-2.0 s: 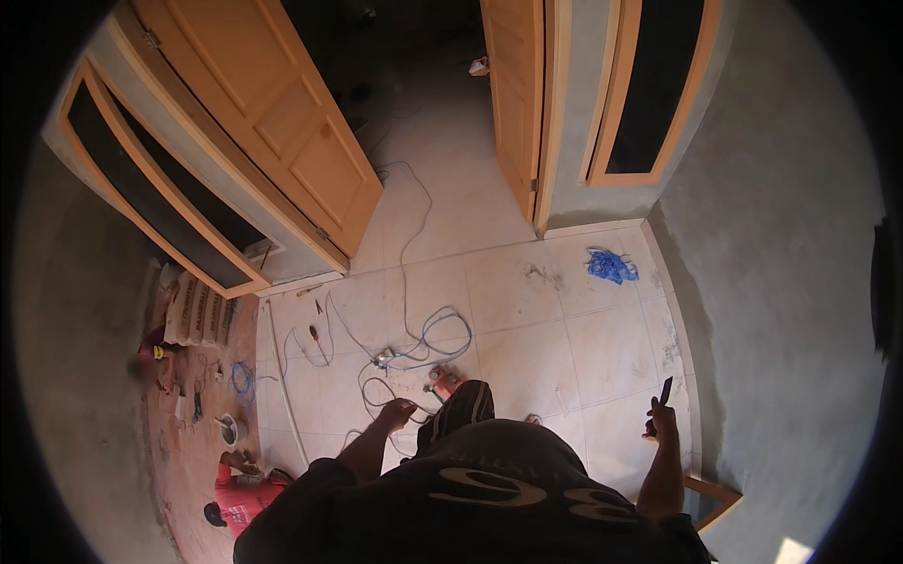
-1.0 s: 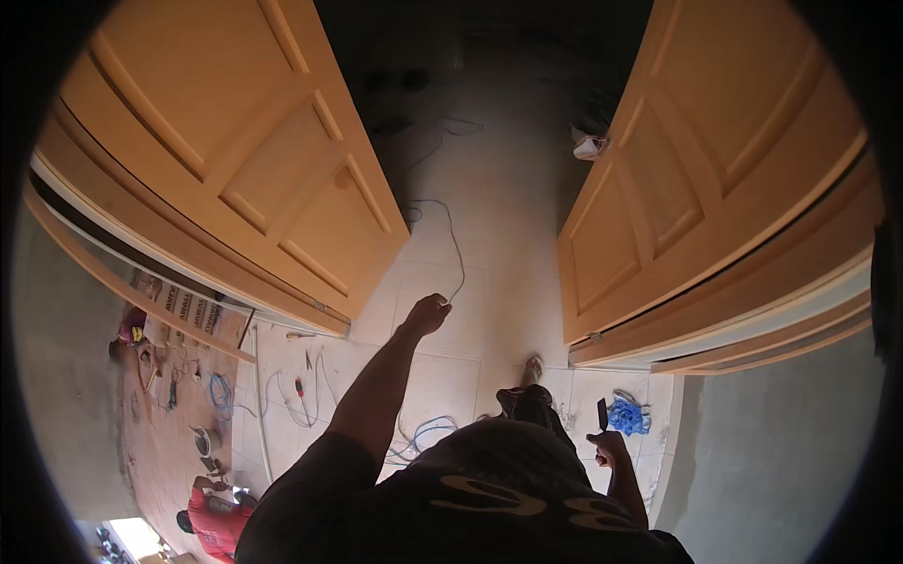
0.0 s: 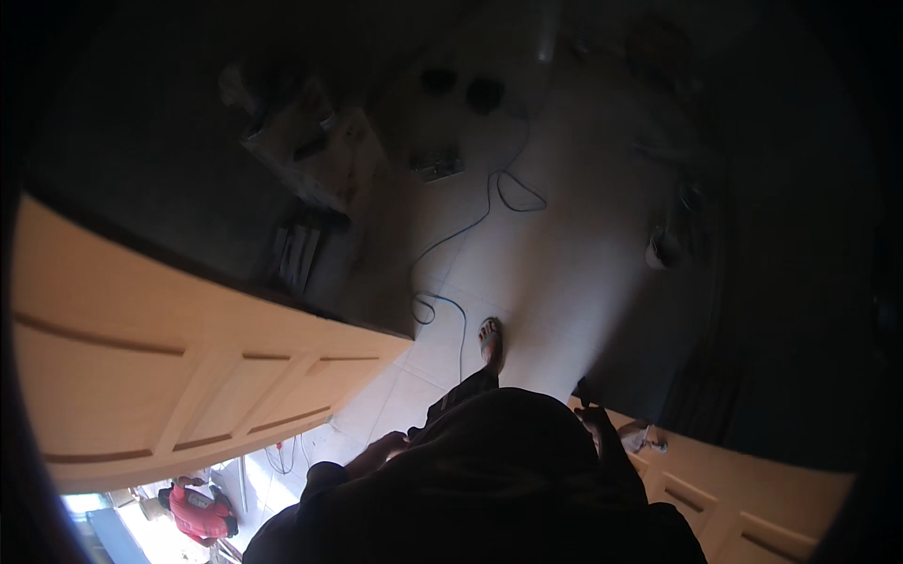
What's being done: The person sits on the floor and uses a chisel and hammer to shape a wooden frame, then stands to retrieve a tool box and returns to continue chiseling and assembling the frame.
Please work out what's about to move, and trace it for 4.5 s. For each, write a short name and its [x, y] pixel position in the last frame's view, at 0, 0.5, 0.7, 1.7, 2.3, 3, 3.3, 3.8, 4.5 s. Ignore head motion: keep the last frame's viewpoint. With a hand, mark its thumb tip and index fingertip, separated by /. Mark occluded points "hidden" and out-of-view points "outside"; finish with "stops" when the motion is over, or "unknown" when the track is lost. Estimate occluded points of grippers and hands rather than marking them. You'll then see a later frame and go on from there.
flat dark-bladed knife: [583, 395] [624, 335] [603, 288] [476, 159] [466, 211] stops
small dark printed box: hidden hidden hidden [444, 188] [444, 188] [448, 184] [447, 184] [445, 169] [460, 195]
small clear plastic bag: hidden hidden hidden hidden [438, 182] [415, 198] stops
left hand: [411, 431]/[405, 438] [453, 233]/[450, 239] [422, 282]/[415, 288] [434, 174]/[431, 177] [437, 177]/[433, 175] [443, 180]/[443, 173] [449, 176]/[445, 176] [440, 158]/[449, 157] [449, 184]/[455, 191]
right hand: [574, 411]/[576, 422] [615, 343]/[612, 354] [596, 296]/[596, 308] [470, 161]/[468, 169] [461, 209]/[459, 211] stops

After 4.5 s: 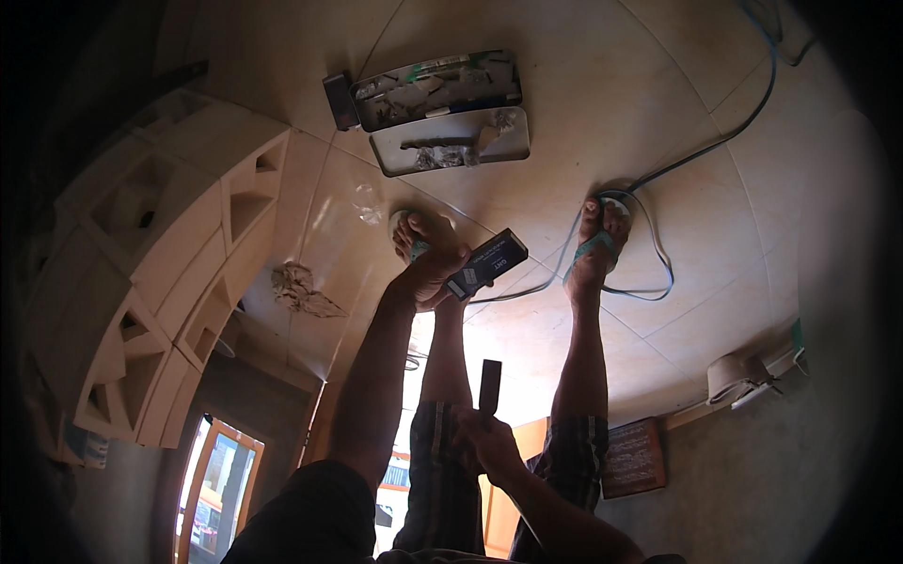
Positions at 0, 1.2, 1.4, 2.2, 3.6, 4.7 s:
flat dark-bladed knife: [490, 392] [481, 394] [482, 393] [485, 392] [682, 385] hidden
small dark printed box: [487, 264] [449, 242] [438, 225] [474, 219] stops
left hand: [459, 254]/[474, 261] [428, 241]/[447, 251] [422, 239]/[441, 252] [346, 81]/[339, 98] [449, 478]/[448, 481] [555, 497]/[556, 491]
right hand: [465, 417]/[455, 423] [462, 417]/[453, 424] [462, 417]/[453, 422] [463, 419]/[454, 424] [637, 444]/[622, 430] [487, 525]/[488, 515]

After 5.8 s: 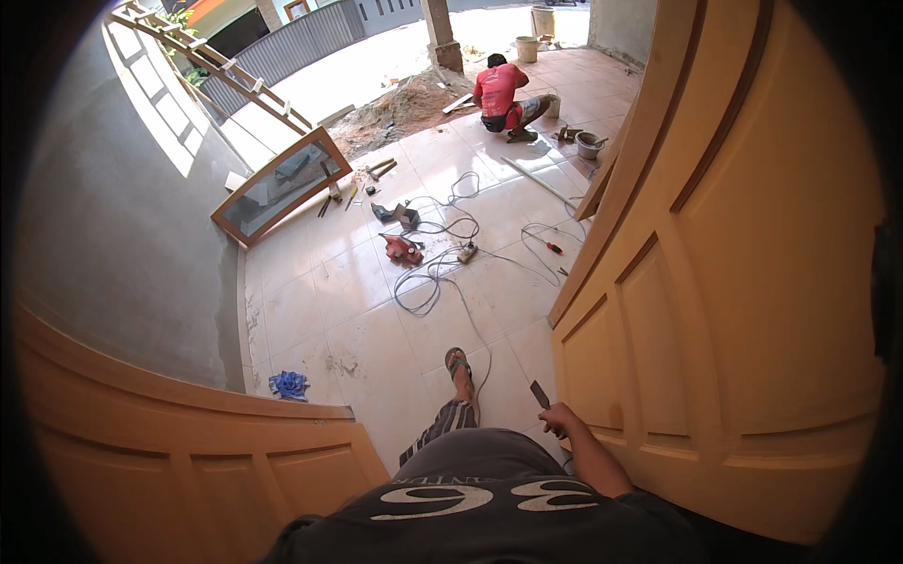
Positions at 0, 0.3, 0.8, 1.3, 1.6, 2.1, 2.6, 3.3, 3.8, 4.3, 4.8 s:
flat dark-bladed knife: [542, 398] [540, 355] [535, 290] [528, 238] [462, 239] [377, 189] [333, 146] [347, 151] [330, 140] stops
wooden window frame with glass pane: [281, 186] [281, 186] [281, 186] [281, 186] [281, 186] [281, 186] [281, 186] [281, 186] [306, 190] stops
left hand: [385, 491]/[382, 492] [377, 369]/[375, 372] [407, 263]/[405, 263] [352, 343]/[354, 352] [315, 316]/[317, 325] [290, 296]/[288, 308] [284, 203]/[283, 212] [309, 135]/[308, 141] [326, 132]/[321, 139] stops
right hand: [540, 417]/[545, 425] [570, 418]/[571, 426] [551, 312]/[557, 319] [532, 247]/[536, 251] [466, 243]/[467, 247] [380, 190]/[380, 195] [340, 142]/[340, 149] [345, 149]/[350, 153] [327, 140]/[330, 143] stops

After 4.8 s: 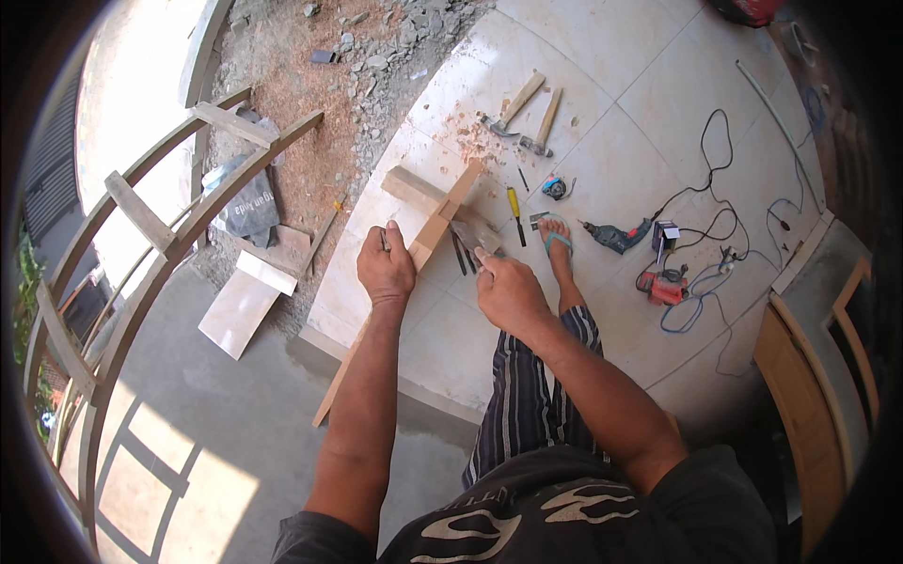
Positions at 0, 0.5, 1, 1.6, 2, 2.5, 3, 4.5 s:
flat dark-bladed knife: [470, 243] [467, 239] [461, 232] [463, 230] [461, 230] [462, 226] [458, 219] [504, 240]
wooden window frame with glass pane: [398, 275] [397, 274] [396, 271] [395, 269] [395, 268] [395, 268] [396, 265] [392, 299]
right hand: [485, 270]/[480, 254] [484, 271]/[478, 251] [475, 268]/[475, 248] [480, 261]/[477, 247] [477, 262]/[475, 245] [477, 258]/[476, 246] [471, 250]/[471, 235] [513, 259]/[514, 240]

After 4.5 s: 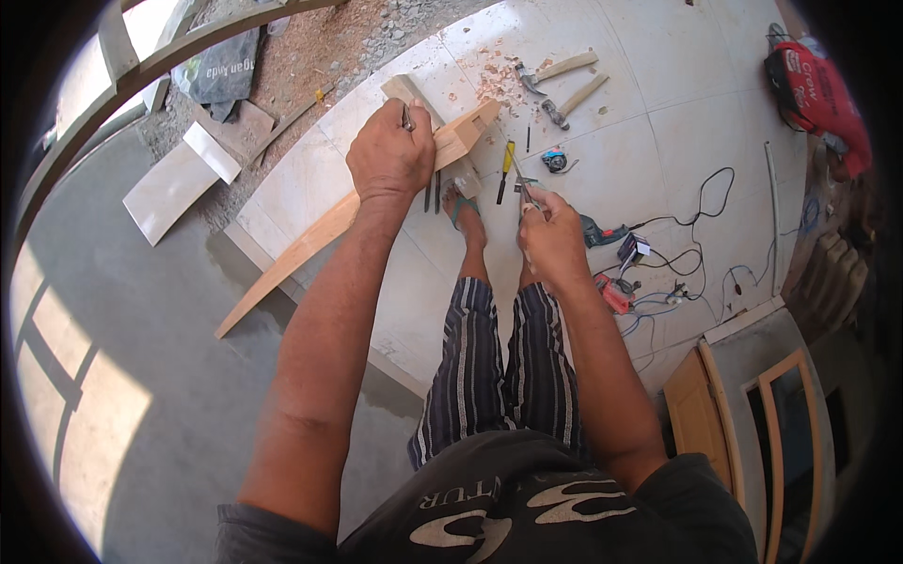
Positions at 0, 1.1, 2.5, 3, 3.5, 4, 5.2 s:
flat dark-bladed knife: [522, 186] [504, 149] [490, 158] [487, 151] [482, 142] [478, 128] [483, 148]
wooden window frame with glass pane: [348, 214] [319, 239] [361, 195] [361, 197] [353, 197] [347, 204] [358, 213]
left hand: [419, 104]/[404, 130] [400, 96]/[397, 102] [415, 114]/[401, 141] [414, 119]/[402, 143] [413, 109]/[401, 134] stops
right hand: [528, 210]/[530, 191] [510, 183]/[514, 159] [496, 185]/[501, 171] [488, 185]/[492, 178] [476, 181]/[482, 177] [469, 174]/[475, 178] [491, 182]/[494, 168]

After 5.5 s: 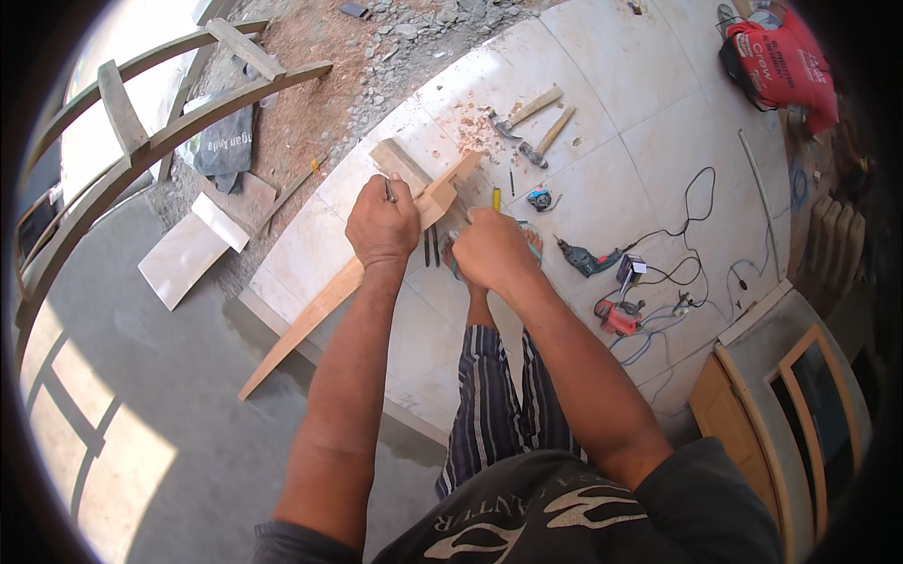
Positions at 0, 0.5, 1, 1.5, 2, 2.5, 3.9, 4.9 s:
flat dark-bladed knife: [463, 209] [468, 202] [459, 194] [521, 226] [569, 254] [546, 253] [468, 179] [467, 192]
small thin metal bit: [388, 189] [404, 199] [406, 200] [403, 199] [399, 190] [397, 183] [412, 209] [412, 210]
left hand: [397, 175]/[389, 198] [409, 185]/[403, 207] [411, 186]/[404, 207] [410, 187]/[403, 206] [407, 183]/[400, 200] [407, 177]/[401, 192] [418, 200]/[411, 214] [418, 199]/[411, 214]
right hand: [470, 236]/[473, 233] [469, 242]/[473, 239] [459, 223]/[467, 236] [459, 209]/[460, 213] [583, 280]/[576, 264] [555, 286]/[554, 267] [453, 218]/[459, 229] [443, 225]/[458, 223]

